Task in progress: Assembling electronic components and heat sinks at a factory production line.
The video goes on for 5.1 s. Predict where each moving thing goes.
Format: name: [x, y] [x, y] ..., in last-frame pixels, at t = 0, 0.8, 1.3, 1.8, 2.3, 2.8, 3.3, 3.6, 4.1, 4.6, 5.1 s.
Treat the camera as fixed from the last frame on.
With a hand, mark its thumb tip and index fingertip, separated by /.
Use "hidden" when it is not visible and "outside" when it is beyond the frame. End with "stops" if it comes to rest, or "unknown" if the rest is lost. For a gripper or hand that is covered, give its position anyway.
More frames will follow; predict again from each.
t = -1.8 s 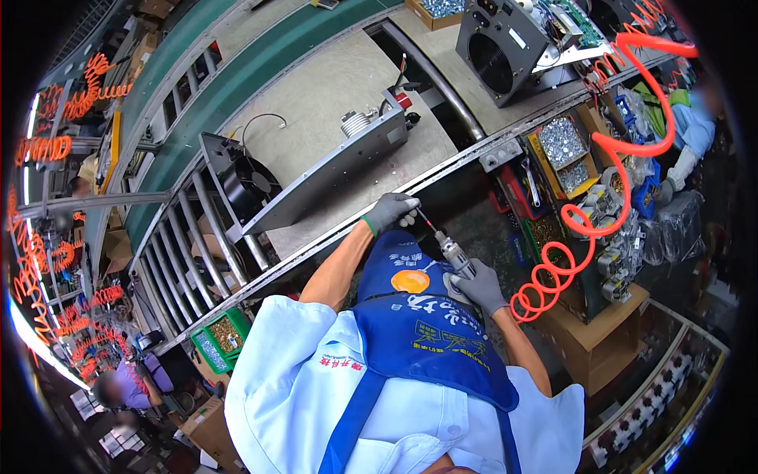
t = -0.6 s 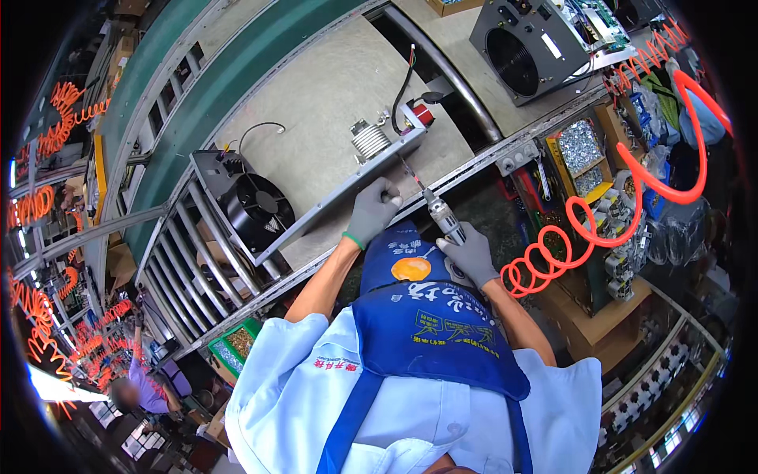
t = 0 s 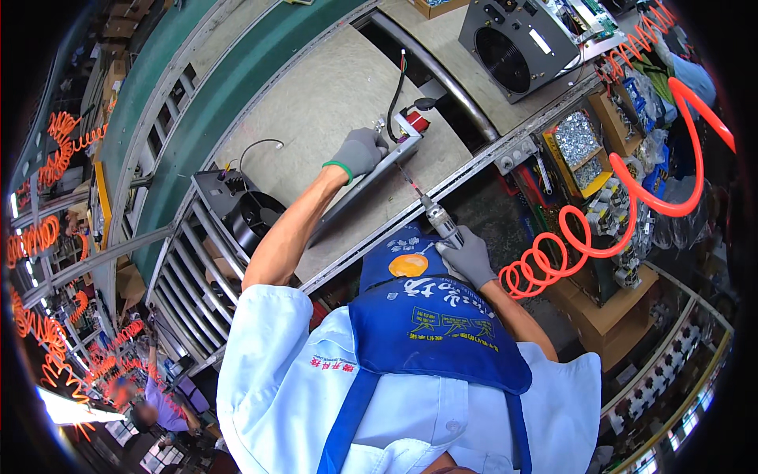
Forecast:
silver pneumatic screwdriver: [442, 223] [438, 221] [436, 221] [453, 229] [456, 237] [458, 248] [462, 254] [457, 248] [450, 241] [445, 240] [452, 241]
left hand: [384, 151]/[385, 148] [385, 145]/[378, 143] [403, 143]/[385, 154] [408, 193]/[401, 188] [391, 194]/[387, 193] [403, 193]/[408, 190] [409, 198]/[415, 200] [412, 191]/[420, 192] [409, 178]/[417, 182] [404, 180]/[412, 183] [409, 183]/[417, 188]
right hand: [440, 247]/[452, 238] [435, 244]/[447, 235] [436, 241]/[446, 233] [454, 253]/[462, 246] [458, 263]/[467, 253] [460, 272]/[469, 261] [464, 278]/[473, 266] [458, 273]/[466, 265] [452, 267]/[463, 259] [448, 269]/[451, 265] [449, 264]/[458, 257]

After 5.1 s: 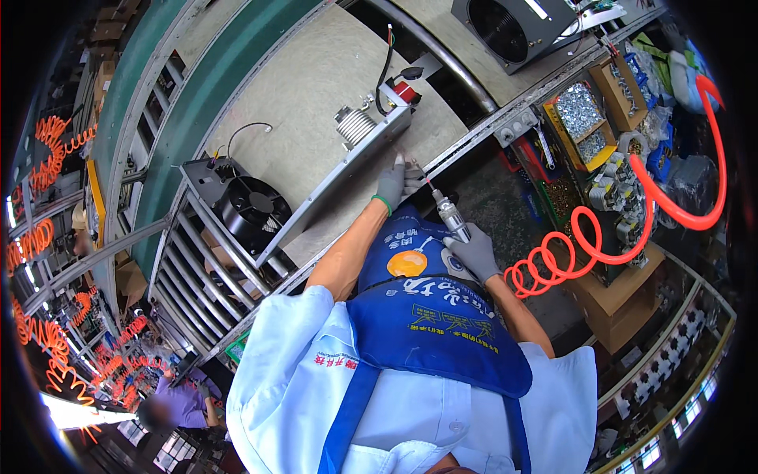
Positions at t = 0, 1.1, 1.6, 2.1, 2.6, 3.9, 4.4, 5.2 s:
silver pneumatic screwdriver: [451, 217] [418, 204] [415, 203] [415, 203] [416, 205] [516, 142] [524, 152] [524, 152]
dark gray metal chassis with fan: [315, 193] [315, 193] [315, 193] [315, 193] [315, 193] [323, 185] [340, 168] [362, 172]
left hand: [405, 158]/[413, 163] [331, 173]/[333, 166] [375, 158]/[373, 166] [384, 156]/[385, 159] [379, 160]/[383, 159] [335, 189]/[317, 196] [322, 182]/[300, 196] [314, 159]/[288, 157]
right hand: [450, 241]/[459, 234] [424, 226]/[435, 217] [424, 229]/[434, 219] [425, 231]/[437, 223] [426, 226]/[439, 223] [503, 146]/[509, 136] [495, 207]/[501, 200] [454, 298]/[455, 298]

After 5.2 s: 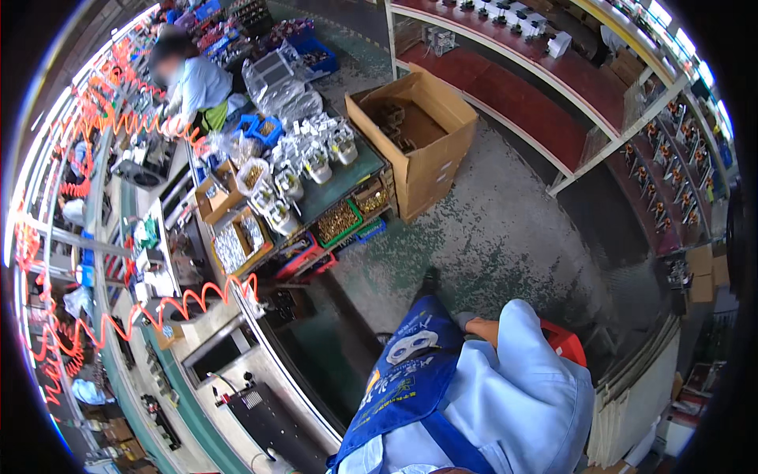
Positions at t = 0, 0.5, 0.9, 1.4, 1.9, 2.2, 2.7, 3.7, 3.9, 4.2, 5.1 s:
aluminum heat sink with black feet: [558, 45] [558, 45] [558, 45] [558, 45] [558, 45] [566, 53] [571, 62] [568, 59] [569, 61] [564, 46] [543, 69]
finned heat sink with bracket and wires: [441, 41] [441, 41] [441, 41] [441, 41] [441, 41] [441, 41] [441, 41] [457, 66] [471, 78] [485, 100] [498, 277]
left hand: [268, 445]/[269, 456] [352, 327]/[344, 333] [442, 197]/[437, 195] [490, 133]/[486, 134] [487, 110]/[484, 113] [470, 82]/[467, 85] [446, 45]/[450, 45] [464, 68]/[466, 67] [476, 84]/[477, 82] [487, 100]/[489, 101] [500, 277]/[501, 274]
right hand: [454, 326]/[458, 322] [496, 266]/[500, 264] [520, 222]/[522, 224] [548, 130]/[547, 129] [560, 53]/[554, 61] [572, 59]/[568, 65] [577, 52]/[580, 58] [574, 52]/[578, 56] [571, 54]/[575, 58] [558, 45]/[556, 50] [534, 67]/[535, 71]

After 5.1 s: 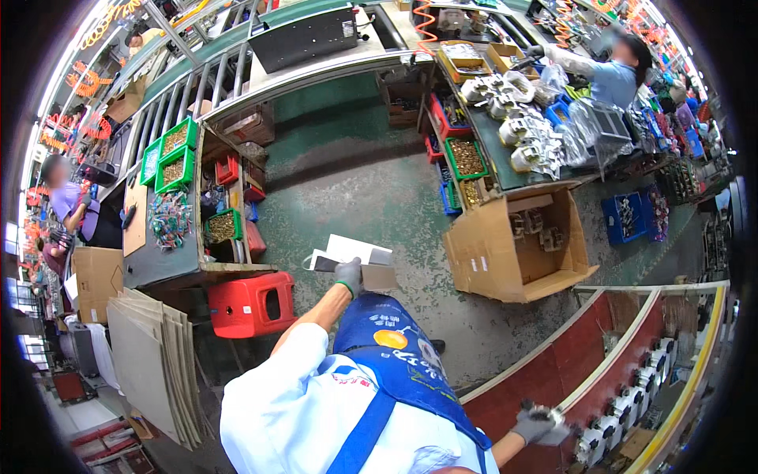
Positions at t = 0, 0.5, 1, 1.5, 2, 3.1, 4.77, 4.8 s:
aluminum heat sink with black feet: [548, 424] [440, 145] [358, 17] outside [340, 17] [332, 18] stops
finned heat sink with bracket and wires: [359, 258] [284, 238] [259, 223] [228, 161] [200, 30] [306, 17] [304, 47] [303, 45]
left hand: [358, 260]/[359, 265] [263, 236]/[270, 233] [231, 229]/[241, 224] [207, 162]/[210, 166] [194, 35]/[190, 40] [291, 20]/[292, 25] [296, 26]/[288, 32] [296, 26]/[287, 29]
right hand: [555, 412]/[550, 411] [465, 183]/[459, 187] [372, 31]/[372, 35] outside [333, 8]/[339, 9] [310, 10]/[309, 13] [312, 33]/[321, 38] [312, 32]/[320, 37]

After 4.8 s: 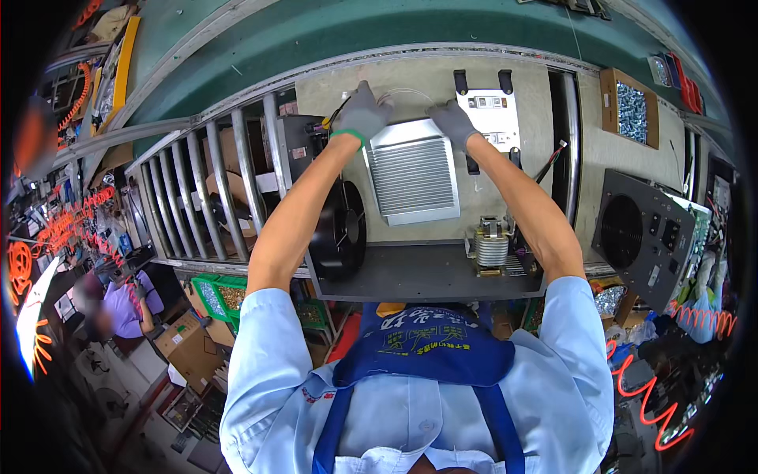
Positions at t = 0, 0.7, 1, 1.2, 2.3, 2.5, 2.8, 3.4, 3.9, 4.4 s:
silver pneumatic screwdriver: hidden hidden hidden hidden [550, 274] [552, 268] [535, 273] [469, 308] [434, 315] [419, 319]
dark gray metal chassis with fan: [405, 270] [401, 273] [396, 271] [393, 275] [406, 249] stops
finned heat sink with bracket and wires: [413, 173] [410, 174] [402, 202] [400, 213] [400, 220] stops
left hand: [395, 105]/[370, 90] [411, 202]/[430, 145] [399, 227]/[426, 175] [395, 235]/[423, 185] [322, 295]/[307, 287] [328, 299]/[320, 292] [300, 303]/[296, 301] [258, 285]/[250, 277] [245, 286]/[244, 280] [244, 275]/[241, 271]
right hand: [429, 110]/[443, 107] [464, 260]/[472, 248] [470, 254]/[474, 249] [472, 252]/[476, 246] [540, 272]/[545, 275] [544, 263]/[544, 267] [534, 287]/[533, 287] [473, 325]/[481, 319] [437, 335]/[443, 327] [423, 339]/[428, 329]

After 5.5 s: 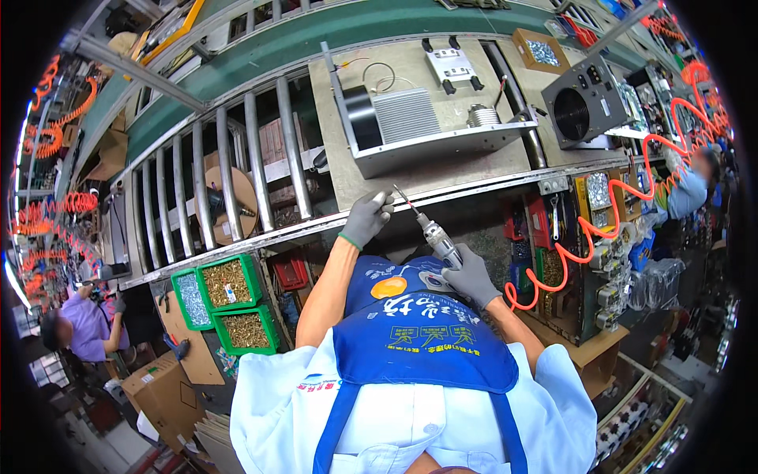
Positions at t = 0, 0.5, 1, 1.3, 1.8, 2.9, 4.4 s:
silver pneumatic screwdriver: [439, 242] [470, 250] [454, 219] [449, 220] [442, 222] [479, 242] [452, 220]
finned heat sink with bracket and wires: [405, 115] [405, 115] [405, 115] [408, 126] [404, 129] [423, 113] [411, 121]
left hand: [380, 194]/[389, 193] [433, 183]/[436, 189] [444, 125]/[433, 125] [427, 103]/[408, 96] [427, 111]/[407, 103] [450, 166]/[455, 177] [415, 128]/[408, 127]
right hand: [448, 271]/[453, 255] [472, 276]/[474, 266] [451, 237]/[458, 235] [445, 235]/[454, 235] [437, 235]/[447, 237] [476, 265]/[485, 260] [449, 234]/[457, 236]

